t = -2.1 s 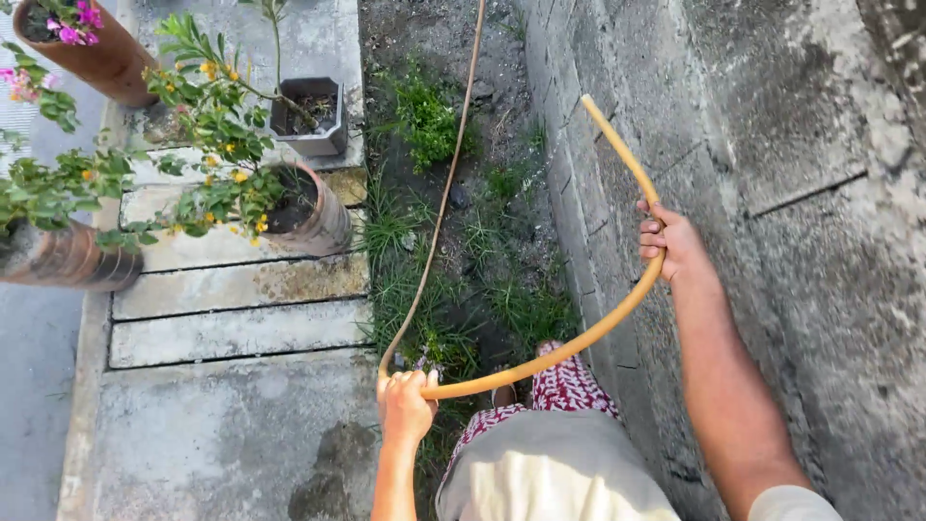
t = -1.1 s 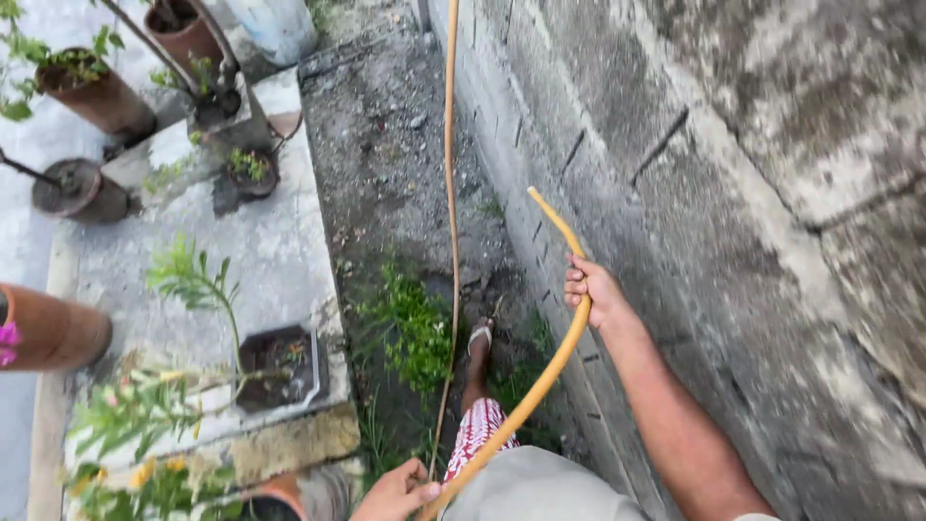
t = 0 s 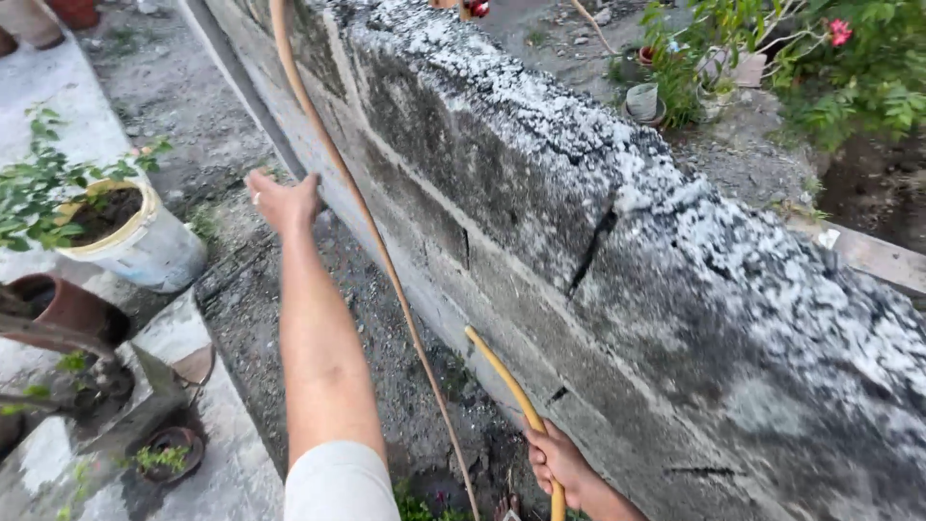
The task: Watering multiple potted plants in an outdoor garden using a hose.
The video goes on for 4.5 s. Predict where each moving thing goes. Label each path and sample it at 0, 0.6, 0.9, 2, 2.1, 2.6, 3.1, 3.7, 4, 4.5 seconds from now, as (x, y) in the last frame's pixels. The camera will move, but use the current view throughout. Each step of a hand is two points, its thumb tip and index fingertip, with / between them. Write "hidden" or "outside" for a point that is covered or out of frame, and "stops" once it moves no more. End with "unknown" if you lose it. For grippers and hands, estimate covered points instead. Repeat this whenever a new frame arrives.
yellow-orange garden hose: (524, 402) (507, 391) (541, 416) outside outside outside outside outside hidden hidden
left hand: (313, 173)/(265, 173) (341, 30)/(347, 59) (453, 189)/(429, 227) outside unknown
right hand: (528, 431)/(520, 421) (513, 427)/(501, 414) (527, 433)/(515, 420) outside outside outside outside unknown

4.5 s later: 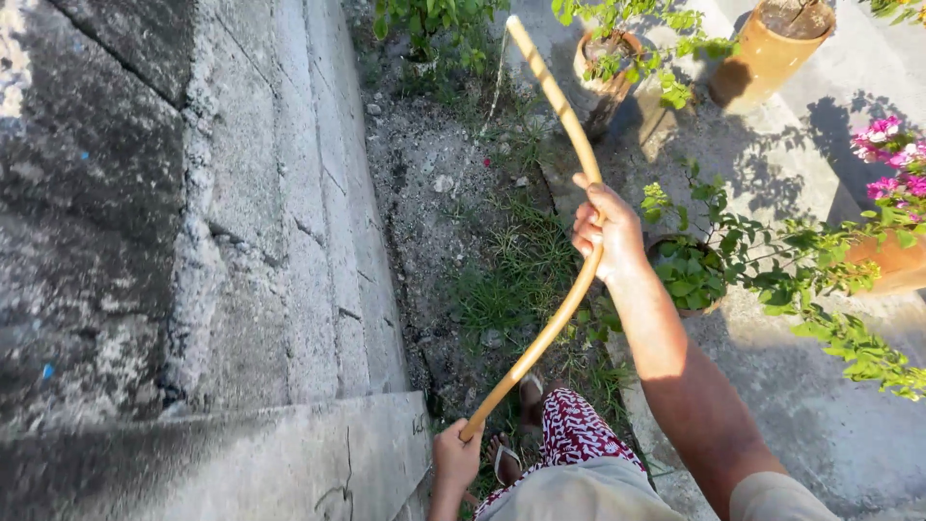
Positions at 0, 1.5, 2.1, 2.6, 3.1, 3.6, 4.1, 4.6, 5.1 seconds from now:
yellow-orange garden hose: (547, 336) (619, 9) outside outside outside outside outside outside outside
left hand: (481, 419)/(464, 444) (540, 89)/(528, 95) (645, 37)/(633, 39) outside outside outside outside outside outside
right hand: (592, 188)/(575, 174) outside outside outside outside outside outside outside outside

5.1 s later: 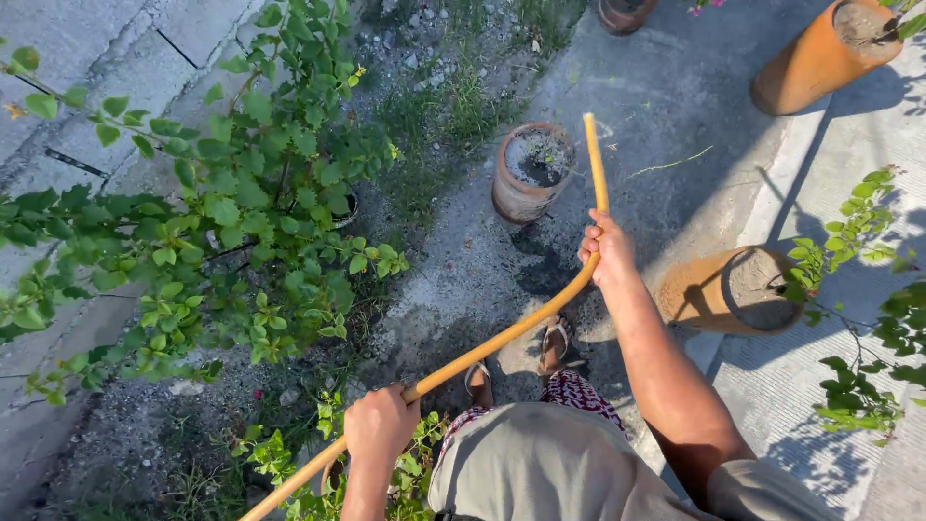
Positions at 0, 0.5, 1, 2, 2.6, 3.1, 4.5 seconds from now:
yellow-orange garden hose: (528, 321) (527, 316) (520, 314) (534, 305) (549, 292) (570, 285) (561, 288)
left hand: (411, 391)/(403, 412) (420, 396)/(411, 416) (414, 392)/(406, 414) (500, 348)/(472, 358) (519, 338)/(504, 323) (539, 328)/(524, 319) (532, 333)/(516, 327)
right hand: (598, 211)/(590, 208) (586, 208)/(579, 207) (584, 203)/(576, 201) (582, 197)/(575, 194) (592, 185)/(589, 190) (602, 179)/(598, 184) (587, 185)/(584, 190)

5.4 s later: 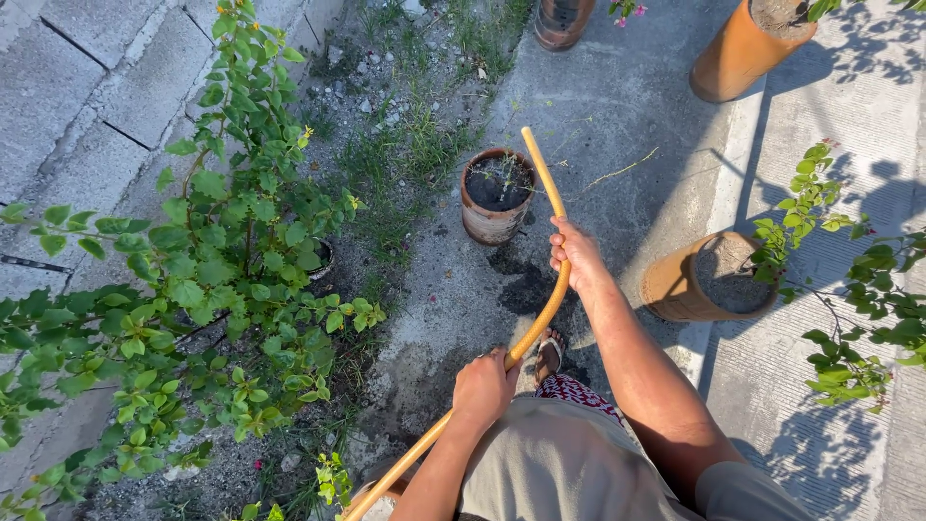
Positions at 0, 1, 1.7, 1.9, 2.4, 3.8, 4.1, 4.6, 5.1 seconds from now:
yellow-orange garden hose: (544, 318) (544, 311) (545, 312) (547, 313) (547, 315) (539, 283) (546, 280) (541, 289) (525, 299)
left hand: (518, 368)/(505, 362) (518, 360)/(501, 372) (519, 359)/(503, 371) (520, 359)/(503, 371) (521, 359)/(504, 373) (519, 335)/(503, 347) (520, 330)/(504, 343) (507, 339)/(491, 348) (488, 347)/(471, 354)
right hand: (555, 217)/(554, 222) (549, 218)/(546, 217) (553, 217)/(547, 215) (553, 217)/(548, 216) (558, 219)/(549, 217) (539, 189)/(531, 191) (551, 190)/(544, 188) (554, 204)/(548, 203) (544, 217)/(539, 215)

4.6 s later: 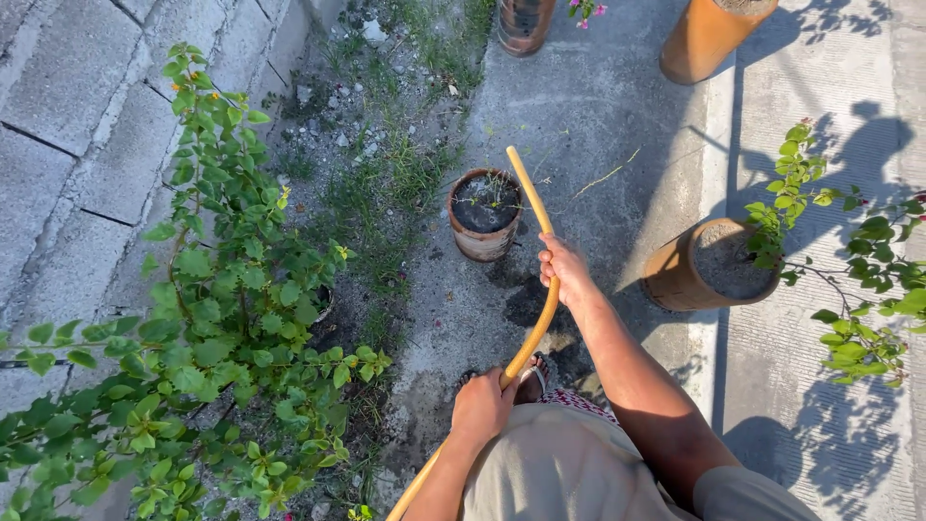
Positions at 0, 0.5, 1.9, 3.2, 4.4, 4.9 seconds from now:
yellow-orange garden hose: (543, 324) (528, 336) (767, 438) (784, 393) (682, 345) (595, 328)
left hand: (516, 380)/(501, 390) (498, 390)/(483, 399) (757, 482)/(732, 489) (796, 429)/(756, 439) unknown
right hand: (543, 235)/(537, 235) (534, 249)/(529, 247) (808, 352)/(796, 348) (801, 321)/(795, 322) (714, 210)/(705, 211) (529, 179)/(525, 184)

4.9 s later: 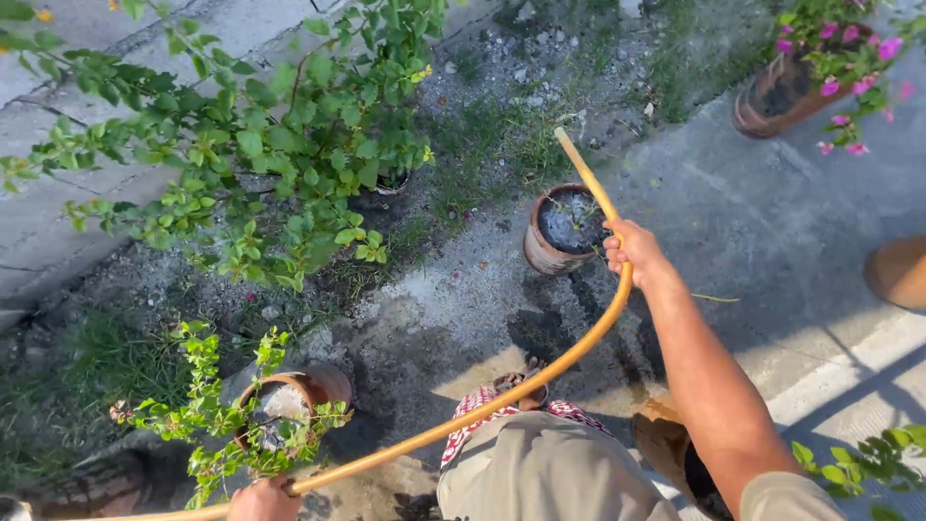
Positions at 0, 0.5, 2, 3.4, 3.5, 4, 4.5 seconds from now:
yellow-orange garden hose: (543, 378) (471, 356) (422, 230) (416, 230) stops
left hand: (291, 484)/(291, 496) (287, 503)/(288, 517) (287, 395)/(287, 399) (285, 388)/(285, 390) (286, 385)/(285, 387) (283, 396)/(283, 395) (289, 398)/(288, 402)
right hand: (612, 219)/(606, 222) (491, 192)/(485, 198) (418, 96)/(419, 106) (416, 94)/(417, 104) (423, 96)/(423, 106) (412, 98)/(412, 109) (408, 97)/(410, 108)

